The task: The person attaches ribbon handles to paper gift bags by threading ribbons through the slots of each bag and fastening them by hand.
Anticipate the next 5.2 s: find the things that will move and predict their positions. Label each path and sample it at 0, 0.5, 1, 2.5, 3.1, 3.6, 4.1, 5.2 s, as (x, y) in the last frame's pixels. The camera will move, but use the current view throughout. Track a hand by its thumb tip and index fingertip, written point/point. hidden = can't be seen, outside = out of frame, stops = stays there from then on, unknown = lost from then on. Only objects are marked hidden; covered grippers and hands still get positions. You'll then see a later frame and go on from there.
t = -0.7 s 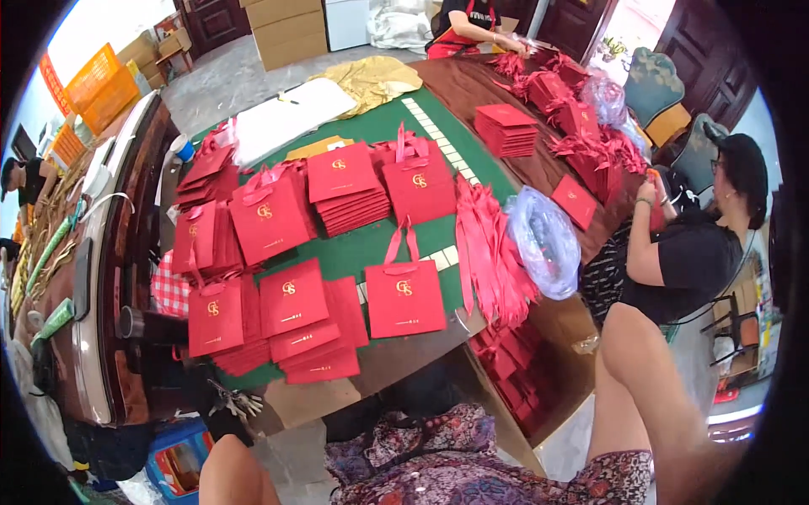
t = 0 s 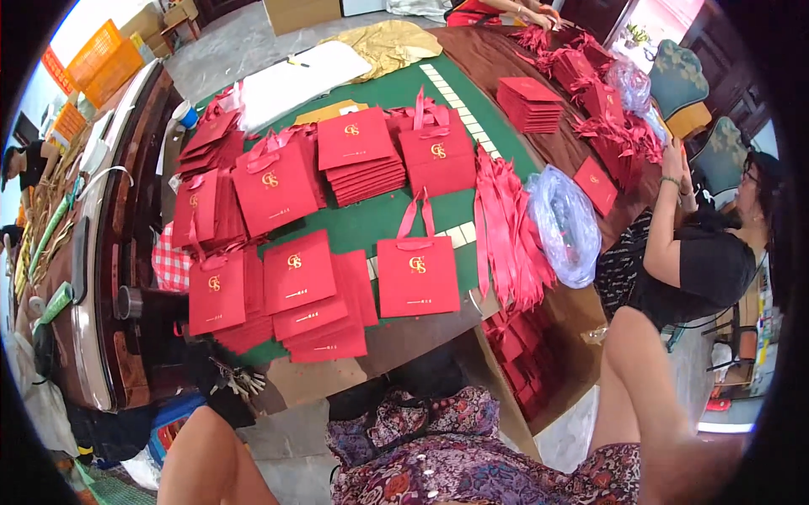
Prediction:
red paper gift bag with gold logo: (417, 275) (417, 275) (409, 266) (423, 333) (417, 334) (415, 342) (426, 343) (420, 337)
red satin ribbon handle: (417, 215) (417, 215) (422, 209) (426, 261) (420, 261) (409, 273) (413, 281) (418, 276)
red satin ribbon handle: hidden (481, 254) (477, 245) (472, 251) (472, 252) (467, 259) (467, 259) (456, 310)
right hand: (650, 210)/(647, 205) (499, 294)/(490, 278) (479, 298)/(483, 291) (435, 299)/(443, 300) (428, 305)/(437, 304) (422, 310)/(432, 308) (430, 301)/(433, 295) (450, 243)/(452, 240)

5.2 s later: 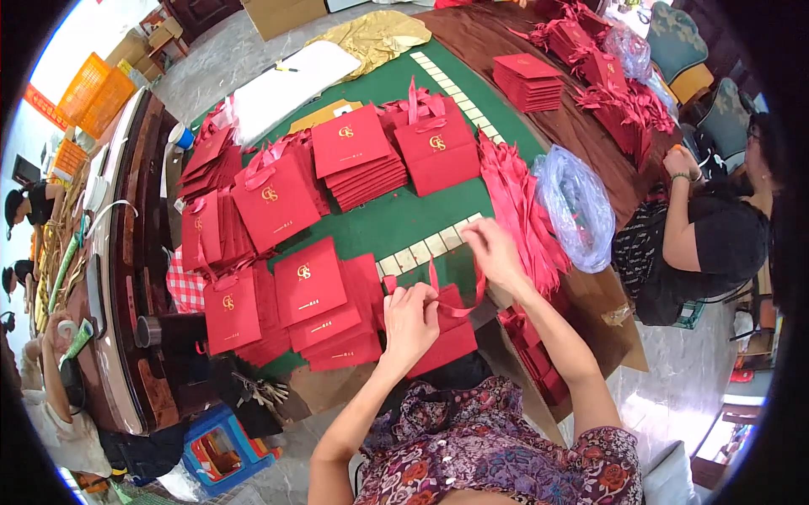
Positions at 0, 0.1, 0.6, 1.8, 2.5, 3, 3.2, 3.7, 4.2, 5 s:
red satin ribbon handle: (473, 303) (474, 300) (455, 311) (419, 295) (442, 339) (434, 340) (434, 339) (437, 349) (445, 348) (439, 330)
left hand: (434, 303)/(434, 298) (432, 301)/(430, 294) (409, 322)/(403, 304) (408, 317)/(405, 309) (422, 315)/(417, 315) (416, 311)/(407, 303) (417, 311)/(409, 301) (417, 318)/(413, 304) (422, 316)/(415, 307) (428, 287)/(412, 290)
right hand: (462, 238)/(465, 235) (475, 234)/(484, 230) (454, 286)/(456, 280) (417, 320)/(426, 314) (422, 305)/(428, 307) (430, 317)/(423, 306) (432, 317)/(425, 307) (426, 316)/(422, 303) (421, 306)/(421, 305) (440, 276)/(450, 271)

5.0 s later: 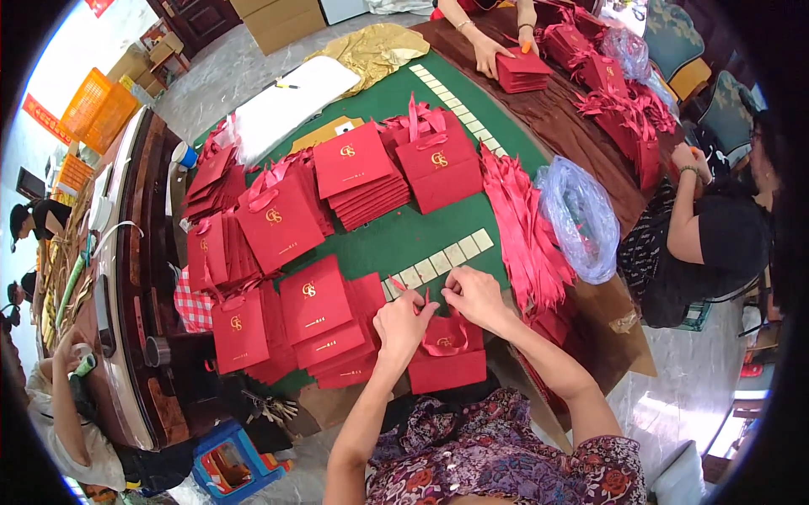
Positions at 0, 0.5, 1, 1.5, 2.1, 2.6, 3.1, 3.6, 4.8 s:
red paper gift bag with gold logo: (446, 353) (445, 351) (449, 320) (441, 287) (449, 163) (444, 168) stops
red satin ribbon handle: (445, 347) (445, 346) (457, 312) (448, 244) (434, 135) stops
small bunch of red ribbons: hidden hidden hidden hidden (516, 213) (435, 303) (451, 314) (418, 279) (418, 279)
red paper gift bag with gold logo: (315, 300) (315, 300) (315, 300) (315, 300) (315, 300) (315, 298) (333, 305) (407, 340) (422, 348)
left hand: (433, 303)/(418, 306) (433, 300)/(425, 300) (439, 326)/(420, 302) (423, 291)/(410, 262) (446, 179)/(415, 170) (321, 273)/(306, 259) (341, 283)/(321, 269) (413, 300)/(406, 292) (418, 311)/(423, 299)
right hand: (445, 292)/(455, 287) (438, 293)/(431, 292) (458, 252)/(453, 257) (471, 230)/(467, 222) (513, 233)/(515, 222) (450, 314)/(452, 305) (414, 304)/(415, 295) (431, 307)/(435, 303) (429, 314)/(433, 303)

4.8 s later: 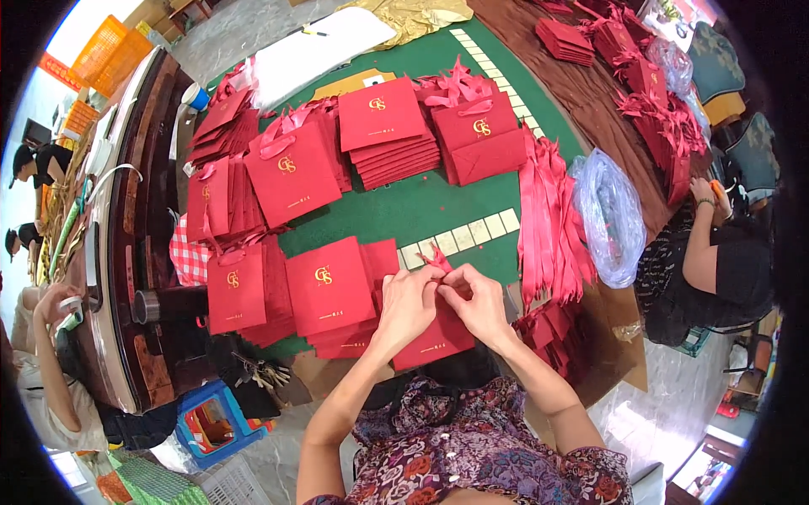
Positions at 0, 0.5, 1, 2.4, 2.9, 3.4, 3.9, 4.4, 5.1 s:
red paper gift bag with gold logo: (432, 328) (434, 325) (440, 324) (436, 303) (430, 301) (434, 302) (441, 307) stops
red satin ribbon handle: (455, 293) (482, 315) (485, 316) (454, 286) (455, 278) (450, 279) (477, 278) stops
left hand: (432, 287)/(438, 274) (455, 298)/(456, 288) (460, 295)/(459, 287) (411, 318)/(418, 310) (418, 306)/(413, 296) (397, 279)/(394, 268) (407, 293)/(405, 279) (408, 303)/(404, 283) (405, 303)/(403, 282)
right hand: (443, 291)/(449, 281) (463, 280)/(462, 276) (458, 278)/(455, 280) (479, 280)/(491, 278) (445, 322)/(438, 305) (433, 293)/(432, 284) (425, 291)/(425, 283) (424, 296)/(426, 289) (423, 299)/(427, 292)

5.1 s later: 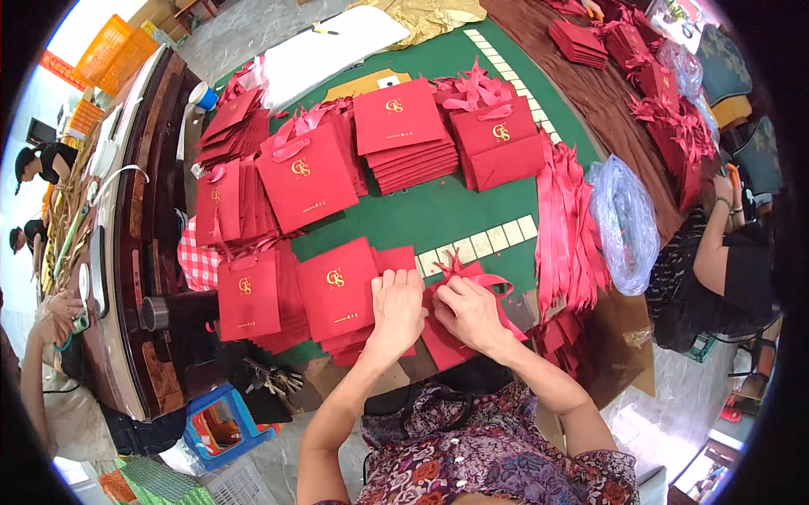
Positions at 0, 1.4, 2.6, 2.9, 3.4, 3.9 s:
red satin ribbon handle: (496, 282) (503, 273) (495, 297) (490, 314) (483, 340) (475, 330)
left hand: (421, 309)/(420, 289) (425, 308)/(425, 297) (435, 307)/(433, 297) (442, 306)/(440, 294) (448, 308)/(452, 302) (439, 281)/(433, 281)
right hand: (440, 305)/(444, 298) (449, 303)/(448, 297) (450, 312)/(452, 303) (459, 304)/(462, 293) (456, 293)/(458, 294) (480, 251)/(493, 252)

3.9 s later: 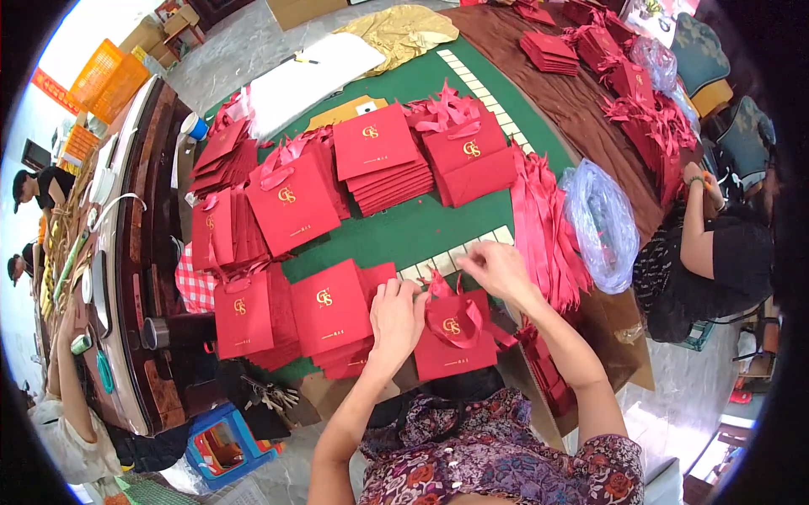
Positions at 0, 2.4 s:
small bunch of red ribbons: (497, 332) (476, 318)
red paper gift bag with gold logo: (454, 336) (386, 338)
red satin ribbon handle: (460, 338) (391, 292)
left hand: (422, 294)/(416, 294) (385, 369)/(366, 348)
right hand: (459, 262)/(473, 263) (445, 288)/(451, 281)

